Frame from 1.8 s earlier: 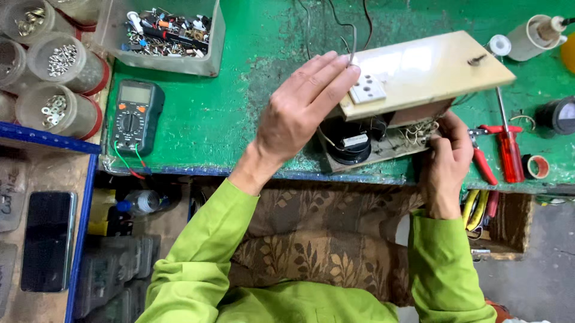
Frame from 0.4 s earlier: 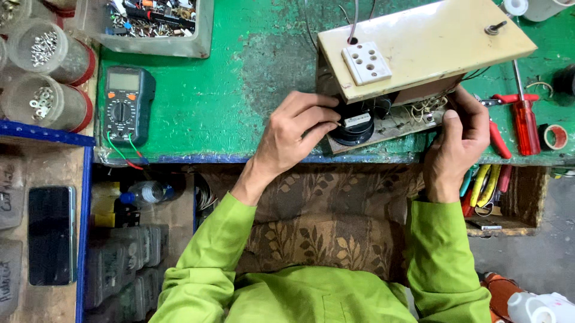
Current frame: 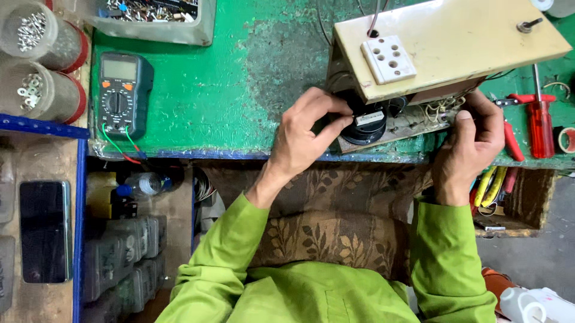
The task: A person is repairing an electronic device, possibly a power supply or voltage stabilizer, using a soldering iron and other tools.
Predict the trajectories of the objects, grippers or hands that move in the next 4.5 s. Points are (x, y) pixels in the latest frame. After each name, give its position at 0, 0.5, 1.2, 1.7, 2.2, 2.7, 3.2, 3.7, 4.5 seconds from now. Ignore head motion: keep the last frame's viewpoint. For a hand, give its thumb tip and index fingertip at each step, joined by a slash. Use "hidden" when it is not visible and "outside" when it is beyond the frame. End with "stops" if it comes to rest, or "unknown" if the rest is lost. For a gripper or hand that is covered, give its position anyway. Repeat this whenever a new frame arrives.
thin dark green flux brush: hidden hidden hidden outside (521, 53) (408, 141) (412, 135) (470, 146) outside
right hand: (464, 115)/(473, 95) (465, 115)/(472, 97) outside outside unknown

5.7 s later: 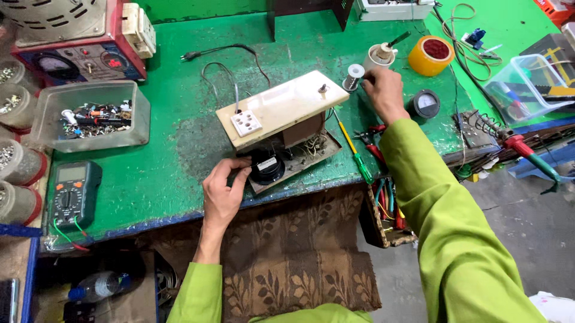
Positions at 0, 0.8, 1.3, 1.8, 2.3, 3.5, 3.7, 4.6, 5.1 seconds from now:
soldering iron with red and teal handle: (519, 145) (519, 145) (487, 137) (454, 128) (422, 120) (414, 113) (414, 112) (410, 110) (432, 122)
right hand: (365, 83)/(364, 77) (482, 162)/(494, 161) unknown

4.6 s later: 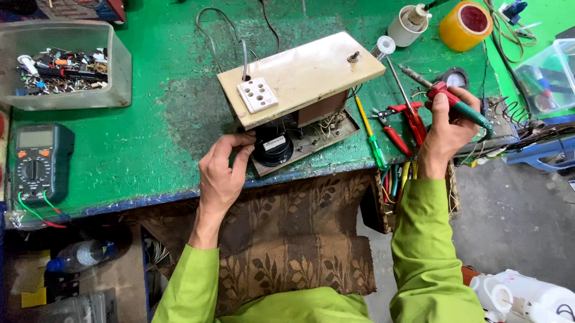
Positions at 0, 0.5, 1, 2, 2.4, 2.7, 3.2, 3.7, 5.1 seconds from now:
soldering iron with red and teal handle: (442, 93) (467, 112) (485, 120) (321, 134) (316, 134) (314, 134) (335, 139) (372, 153) (537, 221)
right hand: (442, 94)/(451, 90) (486, 114)/(472, 111) (495, 128)/(488, 118) (320, 141)/(329, 122) (316, 142)/(324, 123) (315, 142)/(321, 124) (336, 145)/(349, 127) (374, 163)/(394, 145) (549, 228)/(545, 215)

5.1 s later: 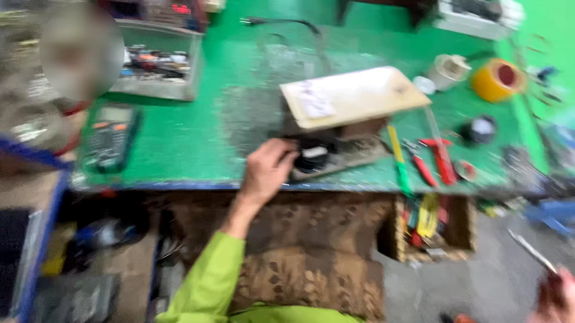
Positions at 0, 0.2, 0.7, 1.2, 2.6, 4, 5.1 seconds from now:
soldering iron with red and teal handle: (555, 276) outside outside hidden hidden hidden hidden
left hand: (295, 153)/(296, 151) (293, 152)/(295, 149) (297, 152)/(298, 149) (295, 153)/(295, 152) (282, 157)/(294, 145) (269, 147)/(276, 139) (269, 149)/(280, 140)
right hand: (567, 285)/(563, 271) outside outside (496, 216)/(499, 201) (349, 173)/(349, 168) (348, 172)/(348, 168) (342, 178)/(342, 172)

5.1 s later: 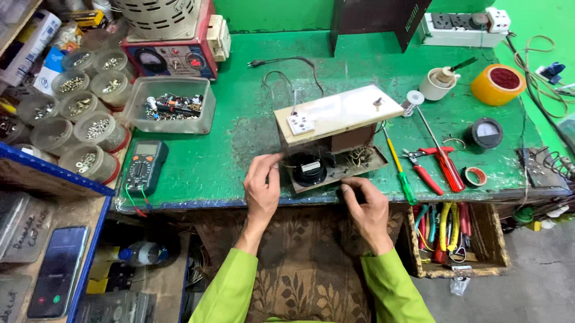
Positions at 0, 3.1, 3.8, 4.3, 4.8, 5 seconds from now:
left hand: (272, 164)/(281, 156) (81, 303)/(21, 296) (249, 192)/(251, 178) (304, 150)/(322, 146) (310, 148)/(320, 139) (311, 147)/(316, 138)

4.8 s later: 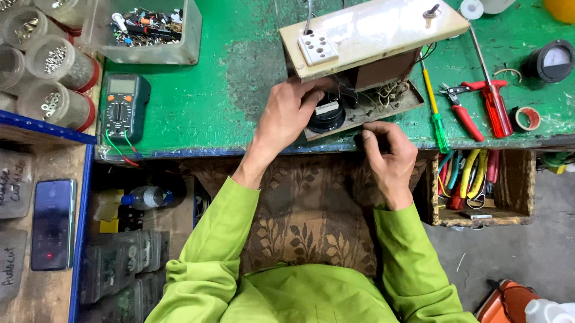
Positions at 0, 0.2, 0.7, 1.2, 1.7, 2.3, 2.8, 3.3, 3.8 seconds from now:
open voltage stabilizer with cream panel: (367, 59) (367, 59) (367, 59) (367, 59) (367, 59) (350, 63) (359, 57) (362, 62) (362, 62)
left hand: (321, 89)/(334, 76) (322, 87)/(329, 75) (322, 93)/(326, 78) (288, 107)/(295, 97) (308, 93)/(330, 81) (311, 98)/(323, 87) (320, 97)/(329, 89) (322, 102)/(325, 95) (318, 99)/(321, 90)
right hand: (366, 131)/(366, 126) (365, 132)/(365, 126) (368, 125)/(369, 118) (349, 102)/(357, 98) (355, 101)/(361, 105) (356, 51)/(369, 54) (362, 51)/(370, 45) (477, 84)/(480, 67) (456, 109)/(473, 74)

